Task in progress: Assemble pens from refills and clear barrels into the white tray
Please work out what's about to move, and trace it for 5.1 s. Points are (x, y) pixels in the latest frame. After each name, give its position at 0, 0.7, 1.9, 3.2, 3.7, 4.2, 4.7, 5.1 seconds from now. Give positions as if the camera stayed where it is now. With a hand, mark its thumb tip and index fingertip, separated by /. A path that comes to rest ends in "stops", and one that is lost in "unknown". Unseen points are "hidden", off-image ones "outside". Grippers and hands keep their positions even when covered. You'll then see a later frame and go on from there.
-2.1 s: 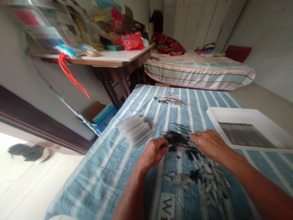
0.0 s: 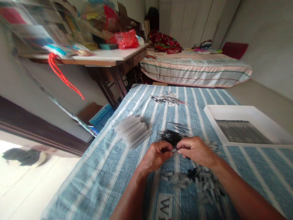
clear pen barrel: (172, 151) (173, 154) (173, 153) (174, 153) (174, 153) (172, 148) (158, 135) (158, 143)
left hand: (173, 154)/(173, 155) (173, 157)/(174, 158) (172, 156)/(173, 157) (174, 157)/(174, 158) (173, 157)/(173, 158) (170, 151)/(170, 153) (161, 138)/(158, 142) (158, 135)/(156, 138)
right hand: (180, 150)/(178, 153) (178, 155)/(178, 155) (177, 154)/(180, 156) (176, 152)/(182, 159) (176, 151)/(181, 158) (178, 148)/(182, 155) (175, 169)/(177, 172) (171, 172)/(173, 175)

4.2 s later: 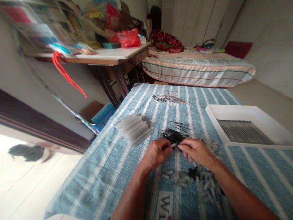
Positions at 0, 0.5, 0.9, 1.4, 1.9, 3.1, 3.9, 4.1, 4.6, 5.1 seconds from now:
clear pen barrel: (173, 146) (159, 133) (159, 142) (161, 143) (162, 143) (179, 127) (223, 124) (223, 125) hidden hidden
left hand: (171, 149)/(172, 151) (162, 136)/(159, 140) (160, 133)/(157, 136) (157, 132)/(155, 135) (158, 132)/(158, 133) (157, 130)/(155, 129) (145, 131)/(143, 131) (146, 131)/(145, 134) (146, 133)/(146, 136) (154, 133)/(152, 135)
right hand: (179, 147)/(183, 154) (176, 168)/(177, 170) (172, 170)/(174, 174) (172, 161)/(174, 162) (170, 158)/(169, 157) (185, 134)/(186, 140) (224, 128)/(229, 131) (227, 129)/(229, 133) (228, 128)/(230, 135) (227, 120)/(221, 118)

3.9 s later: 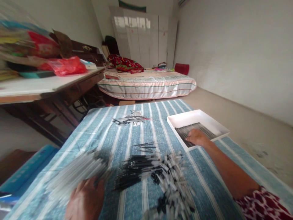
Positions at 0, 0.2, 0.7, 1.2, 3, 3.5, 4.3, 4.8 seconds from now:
left hand: (102, 177)/(100, 178) (103, 178)/(103, 181) (103, 182)/(104, 186) (111, 179)/(111, 180) unknown
right hand: (186, 138)/(190, 140) (187, 139)/(191, 142) (188, 138)/(192, 143) (185, 131)/(182, 130) unknown

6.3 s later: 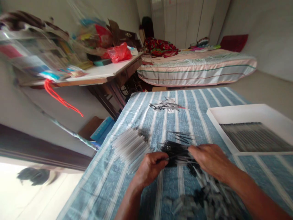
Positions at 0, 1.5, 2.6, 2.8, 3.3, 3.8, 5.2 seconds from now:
clear pen barrel: (164, 160) (176, 164) (175, 165) (175, 166) (176, 170) stops
black pen refill: (181, 153) (182, 164) hidden hidden hidden hidden hidden
left hand: (167, 162)/(171, 163) (176, 166)/(179, 162) (178, 170)/(182, 165) (178, 169)/(181, 166) (177, 172)/(180, 175) (175, 171)/(178, 174) (176, 171)/(178, 173)
right hand: (197, 153)/(195, 157) (190, 167)/(188, 171) (182, 164)/(181, 168) (181, 165)/(181, 169) (180, 169)/(181, 173) (180, 168)/(179, 170) (178, 166)/(187, 174)

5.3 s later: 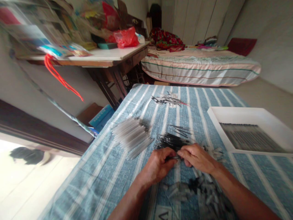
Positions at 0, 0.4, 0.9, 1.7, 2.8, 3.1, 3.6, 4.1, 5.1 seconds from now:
clear pen barrel: (174, 158) (175, 153) (174, 153) (156, 147) (160, 148) (161, 149) (173, 150) (230, 125) hidden
left hand: (175, 161)/(176, 162) (174, 160)/(178, 158) (171, 156)/(173, 157) (159, 140)/(157, 139) (158, 139)/(157, 143) (159, 140)/(158, 145) (172, 144)/(172, 146) (178, 170)/(175, 172) (178, 179)/(174, 184)
right hand: (177, 154)/(185, 164) (178, 151)/(186, 161) (179, 149)/(188, 161) (170, 178)/(172, 181) (171, 162)/(176, 168) (171, 163)/(175, 168) (178, 153)/(178, 159) (236, 131)/(238, 137) (236, 133)/(244, 141)

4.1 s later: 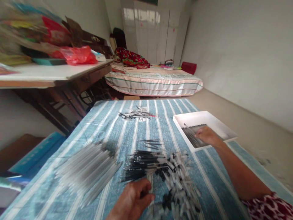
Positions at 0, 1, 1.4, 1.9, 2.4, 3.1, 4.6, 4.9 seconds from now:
clear pen barrel: hidden hidden hidden hidden hidden (117, 178) (138, 170) (134, 171)
black pen refill: hidden hidden hidden (141, 186) (133, 194) stops
left hand: (151, 197)/(148, 201) (152, 209)/(148, 219) (149, 197)/(150, 206) (141, 191)/(143, 192) (113, 182)/(114, 182) (122, 178)/(124, 180) (136, 179)/(140, 174) (135, 179)/(137, 175)
right hand: (196, 135)/(198, 139) (196, 136)/(203, 141) (175, 183)/(178, 189) (167, 202)/(172, 201) (155, 185)/(153, 189) (163, 157)/(162, 160) (155, 168)/(153, 171) (160, 178)/(163, 179)

